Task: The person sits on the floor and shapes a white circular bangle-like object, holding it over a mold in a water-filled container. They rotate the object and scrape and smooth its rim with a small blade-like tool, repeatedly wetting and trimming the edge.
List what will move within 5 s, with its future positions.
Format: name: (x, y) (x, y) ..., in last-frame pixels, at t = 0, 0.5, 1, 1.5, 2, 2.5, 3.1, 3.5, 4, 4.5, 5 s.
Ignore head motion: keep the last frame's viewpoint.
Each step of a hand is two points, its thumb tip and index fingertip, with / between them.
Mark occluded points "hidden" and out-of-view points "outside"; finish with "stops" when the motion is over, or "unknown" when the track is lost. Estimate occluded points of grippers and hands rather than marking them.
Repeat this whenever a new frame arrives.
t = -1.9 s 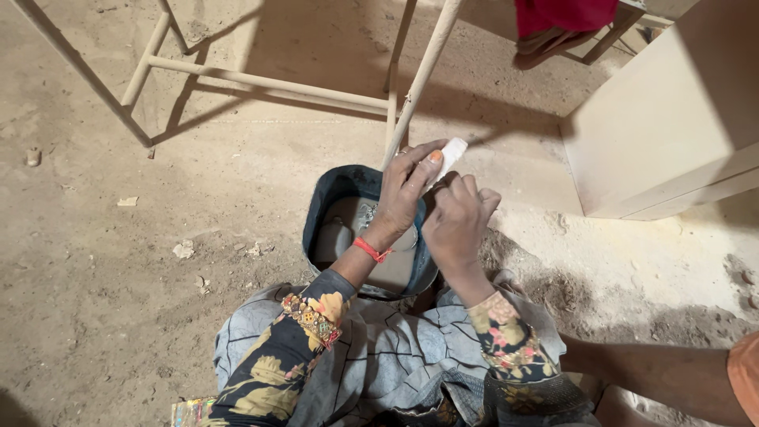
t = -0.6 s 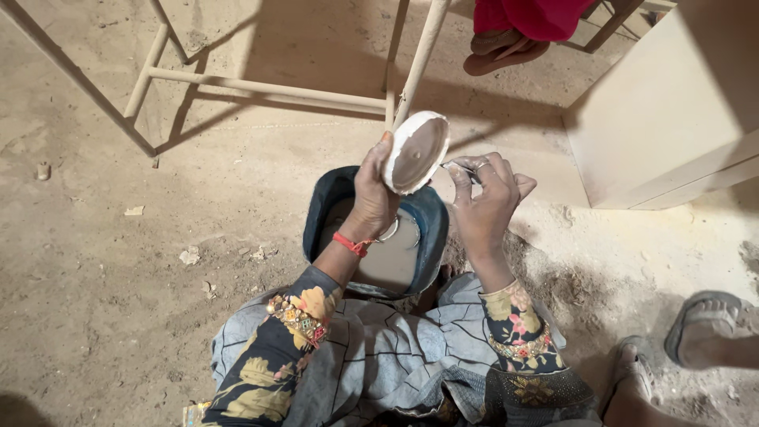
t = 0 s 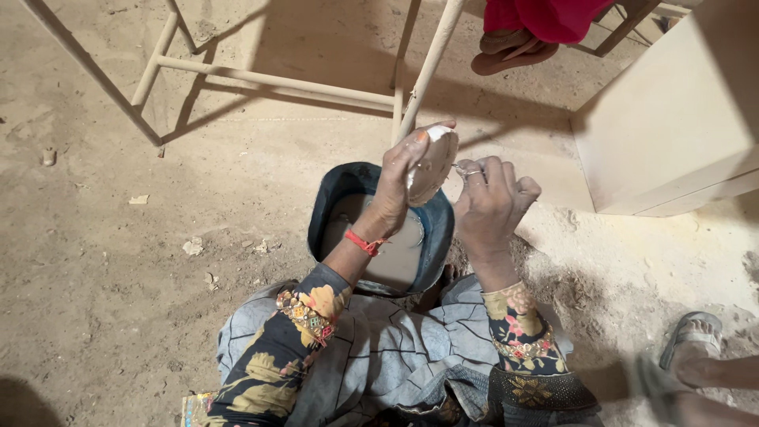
white round plastic lid: (432, 165) (436, 161) (433, 156) (429, 164) (444, 162) (440, 161) (447, 165) (449, 163) (424, 166) (427, 169) (425, 180)
small blade-like scraping tool: (460, 170) (455, 172) (451, 174) (446, 176) hidden hidden hidden hidden (487, 168) (492, 175) (465, 180)
left hand: (423, 135)/(449, 125) (435, 153)/(445, 137) (428, 146)/(433, 126) (418, 140)/(435, 136) (439, 148)/(438, 136) (436, 150)/(440, 140) (444, 154)/(450, 134) (446, 153)/(456, 134) (401, 134)/(423, 131) (398, 133)/(425, 132) (409, 140)/(437, 147)
right hand: (472, 171)/(463, 168) (452, 185)/(446, 186) (447, 173)/(446, 171) (455, 177)/(448, 178) (450, 171)/(453, 172) (443, 191)/(443, 190) (464, 189)/(459, 182) (464, 187)/(460, 179) (476, 160)/(481, 161) (478, 168)/(480, 162) (460, 186)/(463, 177)

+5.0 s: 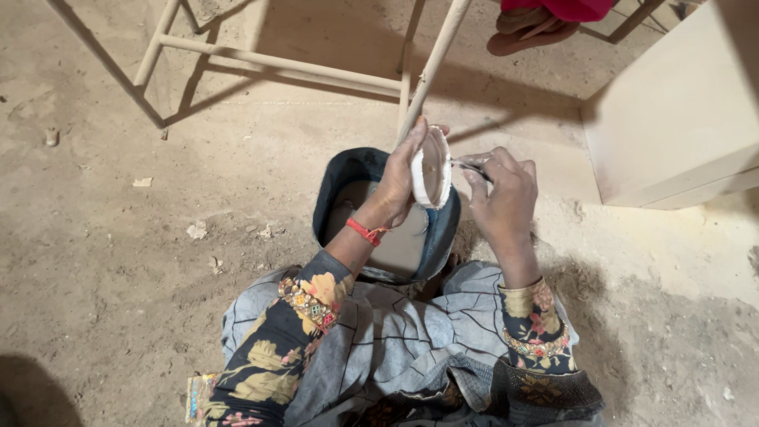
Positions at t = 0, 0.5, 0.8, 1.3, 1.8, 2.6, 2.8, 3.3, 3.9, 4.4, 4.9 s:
white round plastic lid: (432, 167) (370, 157) (367, 152) (382, 130) (482, 183) (378, 141) (358, 143) stops
small blade-like scraping tool: (472, 168) (409, 161) (410, 153) (554, 195) (677, 298) (449, 151) (411, 139) (389, 158) (372, 150) stops
left hand: (417, 126)/(445, 134) (357, 120)/(381, 116) (366, 126)/(381, 117) (377, 108)/(390, 102) (485, 220)/(492, 138) (347, 106)/(388, 100) (352, 112)/(367, 106) (369, 116)/(386, 127) (388, 123)/(403, 133) (392, 131)/(408, 140) (390, 140)/(405, 147)
right hand: (467, 174)/(470, 165) (418, 170)/(414, 155) (415, 167)/(417, 154) (565, 185)/(572, 172) (708, 302)/(723, 261) (451, 137)/(444, 134) (413, 133)/(406, 132) (396, 177)/(406, 141) (377, 166)/(381, 129) (370, 169)/(372, 134) (374, 172)/(377, 135)

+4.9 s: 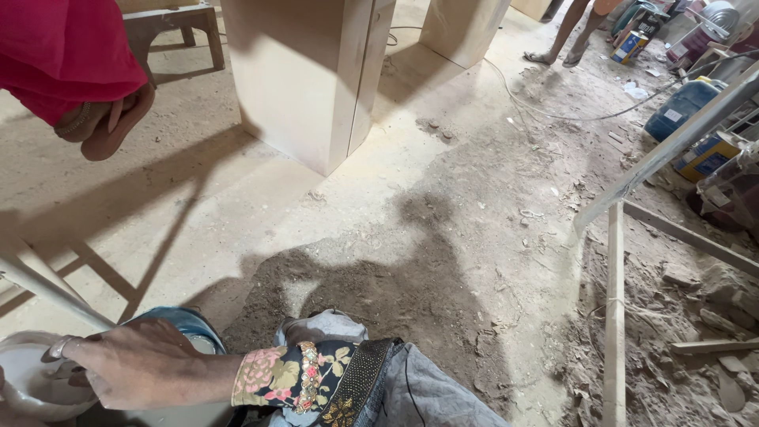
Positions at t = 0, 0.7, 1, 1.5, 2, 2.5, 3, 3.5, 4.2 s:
white round plastic lid: (43, 376) (50, 371) (53, 369) (58, 368) (69, 359) (73, 357) (98, 330) (118, 320) (122, 297)
small blade-like scraping tool: (69, 370) (73, 367) (75, 366) (80, 364) (99, 348) (116, 333) (177, 286) (156, 288) hidden
left hand: (80, 331)/(115, 312) (63, 334)/(98, 312) (46, 339)/(80, 315) (24, 348)/(60, 321) (22, 343)/(55, 316) (11, 352)/(47, 317) (2, 346)/(75, 291) (62, 320)/(108, 284) (89, 299)/(107, 276)
right hand: (94, 381)/(50, 350) (99, 376)/(53, 351) (101, 373)/(62, 346) (104, 375)/(69, 345) (113, 366)/(76, 336) (139, 346)/(96, 322) (168, 293)/(164, 281) (163, 290)/(167, 279) (170, 305)/(172, 303)

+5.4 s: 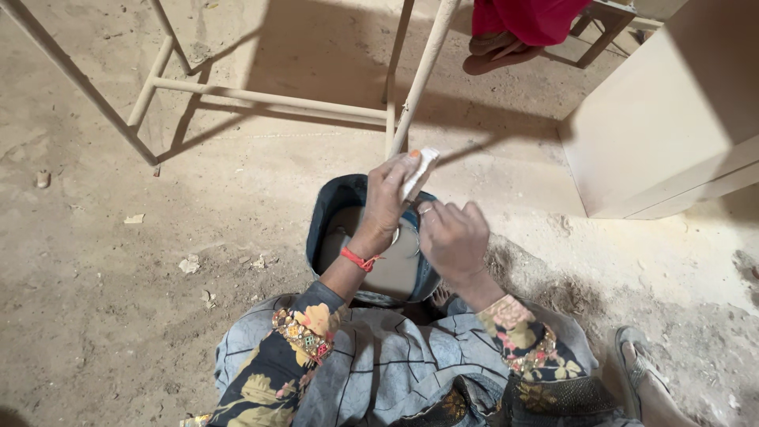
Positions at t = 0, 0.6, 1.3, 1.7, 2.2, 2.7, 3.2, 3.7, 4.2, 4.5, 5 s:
white round plastic lid: (419, 177) (422, 188) (428, 193) (433, 190) (420, 178) (429, 178) (451, 175) (449, 177) (437, 169) (420, 168) (424, 173)
small blade-like scraping tool: hidden (450, 180) (458, 201) (458, 204) (472, 189) (457, 187) hidden hidden hidden (475, 186) (462, 187)
left hand: (411, 156)/(427, 155) (414, 154)/(433, 163) (428, 170)/(434, 168) (431, 177)/(439, 163) (392, 147)/(427, 144) (423, 157)/(444, 142) (450, 175)/(460, 150) (447, 173)/(457, 150) (436, 159)/(448, 138) (389, 141)/(419, 136) (391, 152)/(422, 143)
right hand: (429, 200)/(431, 204) (452, 177)/(457, 175) (450, 196)/(454, 193) (450, 199)/(455, 195) (459, 191)/(466, 182) (466, 189)/(462, 180) (462, 197)/(455, 196) (462, 200)/(458, 196) (448, 201)/(448, 197) (472, 178)/(471, 168) (436, 193)/(452, 170)

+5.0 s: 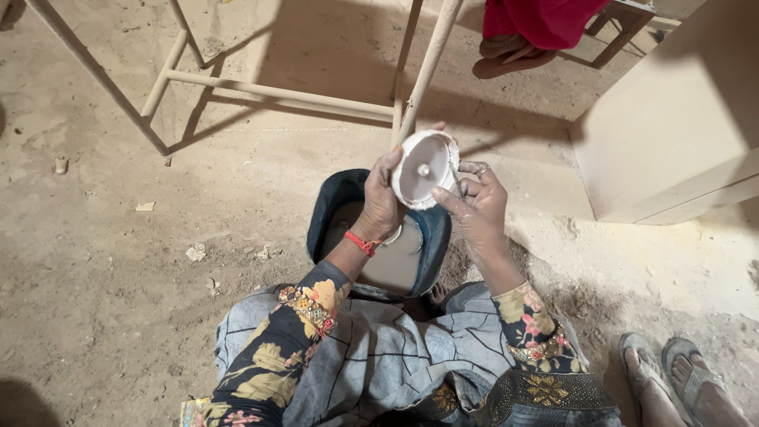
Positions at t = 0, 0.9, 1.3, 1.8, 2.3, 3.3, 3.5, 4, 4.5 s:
white round plastic lid: (426, 170) (427, 193) (431, 196) (433, 199) (409, 171) (424, 190) (421, 187) (422, 186) (416, 184)
small blade-like scraping tool: (463, 185) (467, 187) (462, 181) (467, 192) (472, 196) (453, 179) (444, 188) (450, 176) (444, 197)
left hand: (393, 147)/(425, 140) (408, 152)/(438, 164) (415, 152)/(446, 172) (428, 158)/(444, 174) (395, 132)/(423, 142) (416, 145)/(437, 156) (412, 144)/(432, 161) (405, 138)/(428, 151) (405, 140)/(423, 152)
right hand: (437, 190)/(453, 167) (461, 186)/(471, 183) (459, 184)/(463, 179) (464, 190)/(464, 188) (460, 198)/(462, 195) (468, 182)/(456, 180) (460, 190)/(447, 186) (462, 175)/(456, 175) (456, 192)/(445, 188)

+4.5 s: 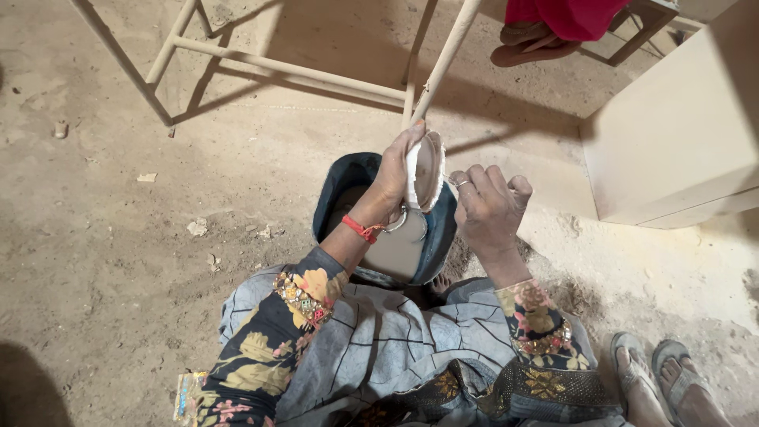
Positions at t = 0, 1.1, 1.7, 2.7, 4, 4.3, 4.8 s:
white round plastic lid: (426, 172) (426, 174) (428, 184) (429, 186) (430, 200) (432, 202) (426, 194)
small blade-like scraping tool: (453, 187) hidden (468, 170) (467, 171) hidden hidden (456, 179)
left hand: (418, 126)/(436, 140) (418, 130)/(438, 136) (425, 136)/(446, 156) (421, 134)/(445, 158) (439, 147)/(442, 180) (439, 148)/(450, 159) (429, 144)/(439, 165)
right hand: (466, 183)/(455, 178) (462, 176)/(457, 177) (473, 167)/(469, 168) (468, 170)/(466, 166) (444, 196)/(438, 196) (462, 177)/(453, 171) (474, 178)/(459, 177)

